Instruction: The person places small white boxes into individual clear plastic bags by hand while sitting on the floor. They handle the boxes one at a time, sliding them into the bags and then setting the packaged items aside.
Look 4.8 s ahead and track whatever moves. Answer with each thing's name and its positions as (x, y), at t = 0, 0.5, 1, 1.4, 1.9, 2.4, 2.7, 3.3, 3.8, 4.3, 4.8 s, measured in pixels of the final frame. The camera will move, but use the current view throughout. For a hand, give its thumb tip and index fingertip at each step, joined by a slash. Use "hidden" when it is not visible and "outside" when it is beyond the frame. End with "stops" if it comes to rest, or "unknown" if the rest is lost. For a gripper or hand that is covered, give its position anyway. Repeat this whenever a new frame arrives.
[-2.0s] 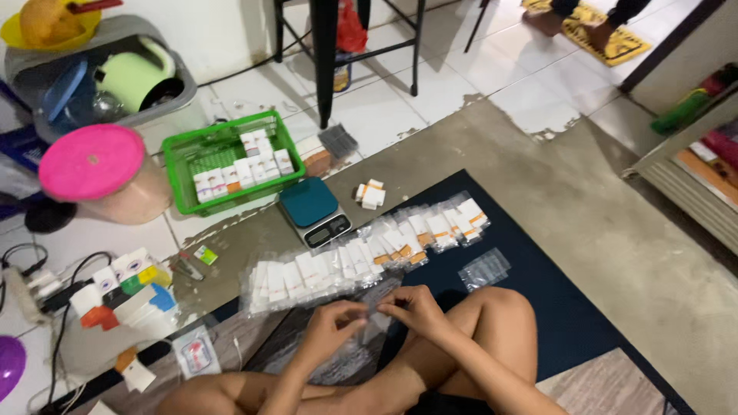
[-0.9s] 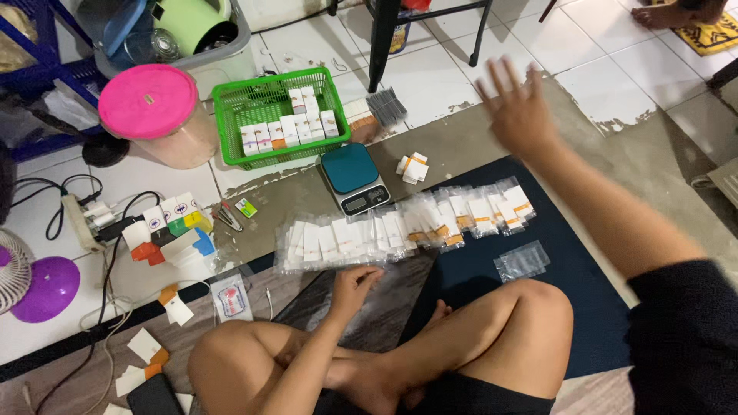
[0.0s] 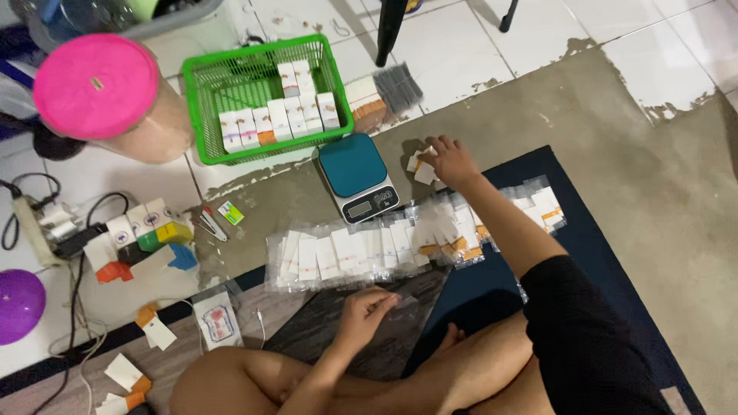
white box with orange stripe: (427, 166) (429, 169) (449, 237) (454, 329) (476, 353) (509, 349) (495, 374) (461, 348) (451, 369) (445, 374) (471, 332)
clear plastic bag: (399, 309) (404, 310) (397, 311) (425, 352) (438, 370) (453, 383) (454, 383) (438, 366) (436, 361) (436, 363) (466, 320)
left hand: (395, 298)/(401, 300) (395, 298)/(402, 300) (394, 301)/(399, 296) (434, 360)/(436, 354) (455, 386)/(460, 380) outside/(476, 398) outside/(476, 404) (453, 383)/(454, 370) (451, 366)/(451, 358) (474, 380)/(474, 373) (468, 344)/(469, 340)
right hand: (437, 164)/(419, 154) (437, 171)/(428, 155) (442, 241)/(451, 234) (436, 328)/(450, 322) (454, 345)/(467, 343) (487, 344)/(502, 342) (474, 376)/(490, 370) (455, 358)/(464, 347) (476, 366)/(486, 351) (454, 378)/(469, 336) (486, 346)/(485, 334)

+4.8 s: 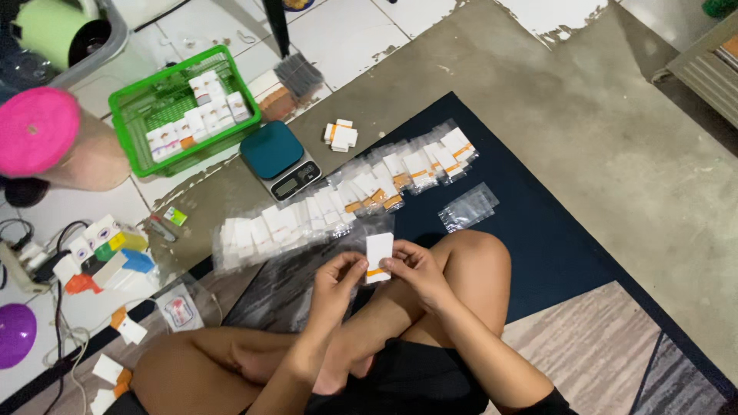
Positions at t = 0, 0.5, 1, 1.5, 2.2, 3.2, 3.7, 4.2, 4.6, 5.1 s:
white box with orange stripe: (379, 257) (477, 159) (458, 145) stops
clear plastic bag: (378, 250) (475, 153) (455, 143) stops
white box with orange stripe: (341, 136) (341, 136) (341, 136) (341, 136) (341, 136) (341, 136) (344, 137) (338, 144) (323, 229) (319, 266)
clear plastic bag: (470, 205) (470, 205) (472, 204) (513, 221) (316, 304) (294, 268) (299, 259) (289, 255) (272, 269) (264, 311)
left hand: (367, 263)/(369, 260) (426, 301)/(412, 264) (424, 300)/(410, 262) (418, 299)/(407, 268) (320, 301)/(313, 303) (292, 267)/(292, 265) (298, 262)/(299, 265) (285, 258)/(290, 257) (262, 267)/(271, 261) (264, 311)/(265, 301)
right hand: (380, 260)/(380, 252) (478, 159)/(481, 151) (473, 196)/(495, 177) (527, 223)/(529, 218) (334, 277)/(348, 282) (332, 182)/(331, 179) (348, 141)/(346, 124) (338, 150)/(344, 147) (314, 241)/(314, 230) (319, 275)/(318, 264)

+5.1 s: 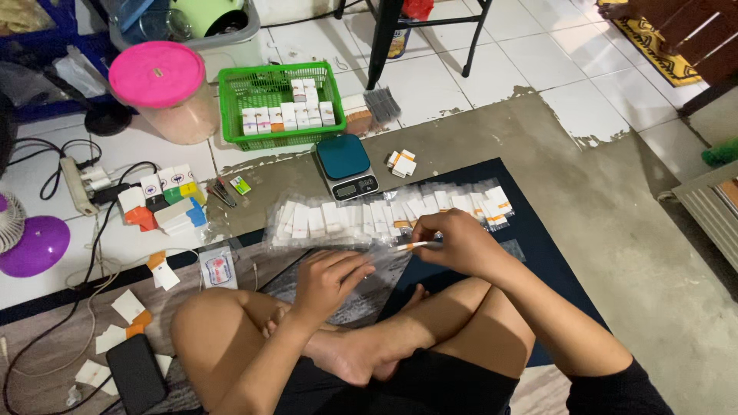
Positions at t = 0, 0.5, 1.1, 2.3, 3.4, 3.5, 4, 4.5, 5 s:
white box with orange stripe: (415, 246) (423, 245) (416, 257) (387, 265) (444, 277) (464, 255) (496, 203) stops
clear plastic bag: (383, 261) (395, 259) (393, 263) (383, 269) (441, 270) (461, 249) (494, 200) stops
clear plastic bag: (512, 250) (512, 250) (512, 250) (512, 250) (512, 250) (512, 250) (512, 250) (536, 275) (430, 277)
left hand: (374, 264)/(372, 258) (390, 270)/(391, 262) (390, 268)/(391, 263) (392, 260)/(390, 252) (450, 269)/(444, 254) (451, 275)/(445, 257) (451, 308)/(444, 286) (452, 311)/(445, 291) (430, 274)/(425, 273)
right hand: (415, 252)/(415, 243) (423, 255)/(422, 246) (419, 269)/(416, 255) (404, 260)/(405, 254) (449, 274)/(450, 266) (470, 255)/(471, 250) (508, 210)/(520, 201) (544, 275)/(548, 273) (428, 263)/(429, 257)

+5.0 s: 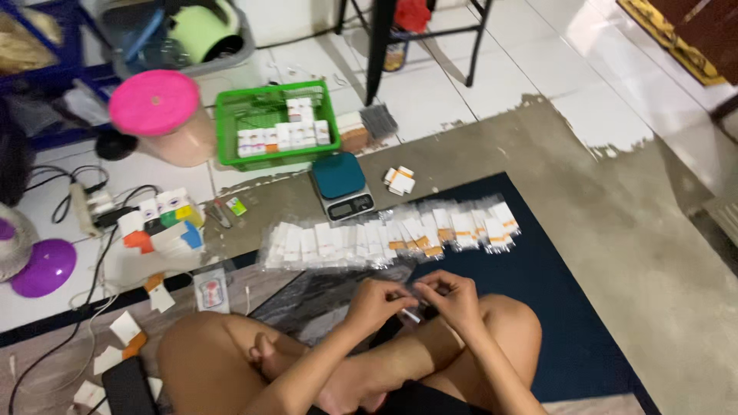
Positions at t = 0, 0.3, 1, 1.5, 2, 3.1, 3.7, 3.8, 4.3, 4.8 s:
white box with orange stripe: (400, 181) (400, 181) (400, 181) (401, 181) (408, 178) (368, 230) (385, 263) (386, 267) (390, 271) (384, 279)
clear plastic bag: (413, 303) (373, 302) (341, 277) (358, 269) (351, 251) (321, 277) (342, 303) (346, 305) (360, 313) (351, 313)
left hand: (415, 299)/(410, 297) (367, 302)/(360, 312) (341, 271)/(344, 273) (351, 271)/(352, 273) (340, 258)/(341, 257) (323, 270)/(325, 267) (329, 307)/(335, 300) (329, 310)/(338, 302) (336, 316)/(349, 306) (342, 308)/(343, 305)
right hand: (414, 286)/(415, 280) (389, 291)/(390, 296) (405, 196)/(401, 190) (409, 182)/(395, 176) (409, 183)/(408, 179) (361, 230)/(368, 228) (378, 256)/(389, 257) (381, 259)/(392, 258) (388, 263)/(399, 266) (380, 273)/(388, 268)

